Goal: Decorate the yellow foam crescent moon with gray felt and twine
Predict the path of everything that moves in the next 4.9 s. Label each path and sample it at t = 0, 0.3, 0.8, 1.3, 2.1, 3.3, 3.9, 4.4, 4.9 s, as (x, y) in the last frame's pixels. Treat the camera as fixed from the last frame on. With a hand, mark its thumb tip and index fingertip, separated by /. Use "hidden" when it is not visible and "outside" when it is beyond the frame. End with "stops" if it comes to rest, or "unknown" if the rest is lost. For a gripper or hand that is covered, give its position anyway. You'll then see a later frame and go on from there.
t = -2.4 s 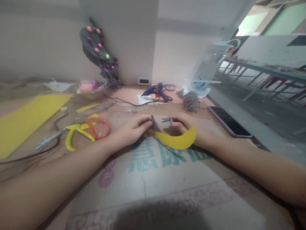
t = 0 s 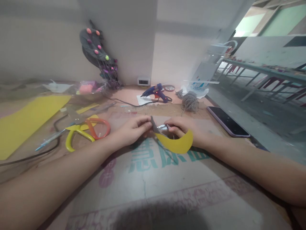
yellow foam crescent moon with gray tip: (175, 146) (174, 147) (174, 148) (170, 153) (174, 148) (171, 143) (171, 145) (167, 149) (163, 136)
small metal thread snips: (164, 128) (163, 128) (163, 128) (162, 130) (165, 127) (168, 112) (168, 114) (141, 102) (103, 112)
left hand: (154, 124)/(154, 130) (154, 124)/(155, 130) (154, 124)/(155, 130) (155, 126)/(154, 132) (154, 125)/(155, 130) (157, 125)/(151, 134) (157, 127)/(150, 135) (155, 129)/(151, 135) (152, 121)/(148, 129)
right hand: (168, 128)/(163, 129) (168, 128)/(163, 130) (168, 129)/(163, 130) (167, 131)/(161, 131) (169, 128)/(164, 129) (171, 117)/(164, 112) (170, 117)/(163, 112) (142, 106)/(136, 104) (158, 107)/(151, 103)

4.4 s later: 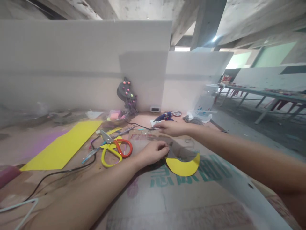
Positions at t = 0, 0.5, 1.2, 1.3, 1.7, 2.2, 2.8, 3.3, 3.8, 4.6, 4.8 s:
yellow foam crescent moon with gray tip: (181, 168) (176, 156) (177, 150) (177, 149) (175, 159) (174, 149) (172, 140) (174, 143) (174, 144) (170, 139) (169, 140)
small metal thread snips: (156, 127) (127, 134) stops
blue hot glue gun: (164, 117) (164, 117) (164, 117) (164, 117) (164, 117) (164, 117) (164, 117) (165, 117) (171, 116) (194, 128) (202, 127)
gray twine strand: hidden hidden hidden hidden (178, 149) (180, 140) (177, 138) (178, 141) (178, 142) (173, 137) (173, 138)
left hand: (169, 149)/(166, 155) (166, 143)/(163, 149) (163, 138)/(160, 145) (163, 138)/(161, 144) (163, 140)/(161, 146) (163, 138)/(160, 144) (165, 139)/(162, 141) (166, 140)/(164, 143) (166, 140)/(163, 145) (161, 137)/(160, 138) (162, 137)/(160, 139)
right hand: (157, 130)/(152, 129) (171, 132)/(166, 129) (184, 138)/(179, 134) (182, 141)/(176, 137) (184, 146)/(181, 151) (192, 132)/(196, 139) (193, 131)/(193, 132) (170, 123)/(170, 120) (169, 123)/(169, 121) (188, 133)/(190, 138) (194, 132)/(193, 137)

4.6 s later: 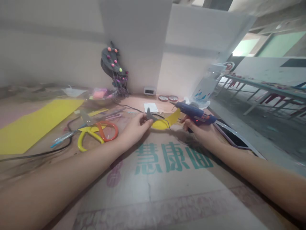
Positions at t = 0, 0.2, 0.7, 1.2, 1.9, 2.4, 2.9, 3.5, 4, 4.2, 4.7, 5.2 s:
yellow foam crescent moon with gray tip: (163, 123) (162, 124) (161, 121) (160, 121) (159, 121) (159, 121) (161, 121) (170, 128) (170, 128) (171, 128) (163, 120) (165, 127)
blue hot glue gun: (192, 112) (203, 110) (183, 120) (181, 122) (179, 122) (180, 122) (189, 114) (163, 99) stops
gray twine strand: (167, 121) (167, 122) (166, 123) (165, 124) (165, 125) (165, 124) (165, 123) (170, 128) (168, 128) (169, 127) (165, 121) (168, 127)
left hand: (153, 120)/(151, 122) (153, 121)/(151, 123) (152, 120)/(151, 120) (151, 120)/(151, 120) (152, 120)/(151, 119) (152, 121)/(151, 120) (152, 120)/(152, 120) (158, 125)/(159, 124) (158, 126)/(158, 126) (157, 125)/(158, 125) (152, 120)/(152, 121) (154, 124)/(154, 122)
right hand: (185, 118)/(186, 123) (192, 115)/(189, 122) (178, 126)/(178, 129) (176, 127)/(175, 130) (174, 128)/(176, 132) (175, 127)/(175, 131) (184, 119)/(180, 124) (161, 102)/(163, 103) (165, 108)/(167, 106) (169, 110)/(169, 105) (180, 114)/(182, 117) (174, 130)/(170, 128)

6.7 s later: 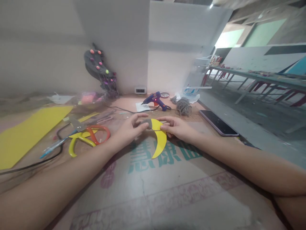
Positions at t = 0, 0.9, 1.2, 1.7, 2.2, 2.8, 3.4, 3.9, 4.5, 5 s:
yellow foam crescent moon with gray tip: (160, 135) (154, 138) (150, 138) (151, 138) (151, 138) (147, 135) (147, 136) (146, 138) stops
blue hot glue gun: (153, 98) (153, 98) (153, 98) (153, 98) (161, 102) (175, 109) (170, 122) (169, 124) (167, 125) (167, 125)
gray twine strand: (158, 130) (156, 132) (155, 130) (155, 133) (154, 133) (150, 127) (151, 128) (151, 130) stops
left hand: (151, 124)/(148, 118) (150, 122)/(147, 129) (148, 120)/(145, 130) (149, 122)/(145, 128) (148, 121)/(145, 128) (143, 118)/(141, 124) (143, 118)/(140, 124) stops
right hand: (159, 127)/(154, 121) (155, 131)/(161, 136) (157, 129)/(158, 133) (168, 105)/(167, 101) unknown

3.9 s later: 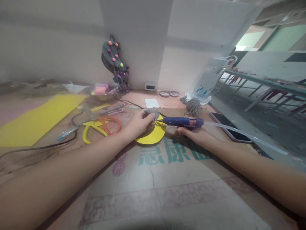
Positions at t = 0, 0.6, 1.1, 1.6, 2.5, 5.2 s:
right hand: (175, 128)/(176, 128) (173, 130)/(175, 127) (173, 129)/(175, 129) (173, 129)/(172, 125) (173, 130)/(173, 126) (178, 122)/(178, 124)

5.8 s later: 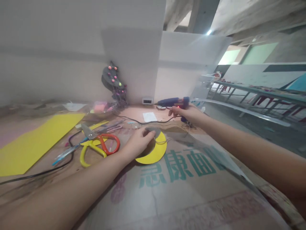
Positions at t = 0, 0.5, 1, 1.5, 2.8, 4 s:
yellow foam crescent moon with gray tip: (159, 150) (159, 150) (159, 148) (160, 150) (161, 154) (161, 156)
blue hot glue gun: (173, 103) (165, 108) (158, 112) stops
left hand: (155, 132)/(155, 137) (155, 132)/(155, 136) (155, 131)/(153, 137) (156, 133)/(155, 138) (157, 137)/(157, 141) (159, 139)/(157, 144)

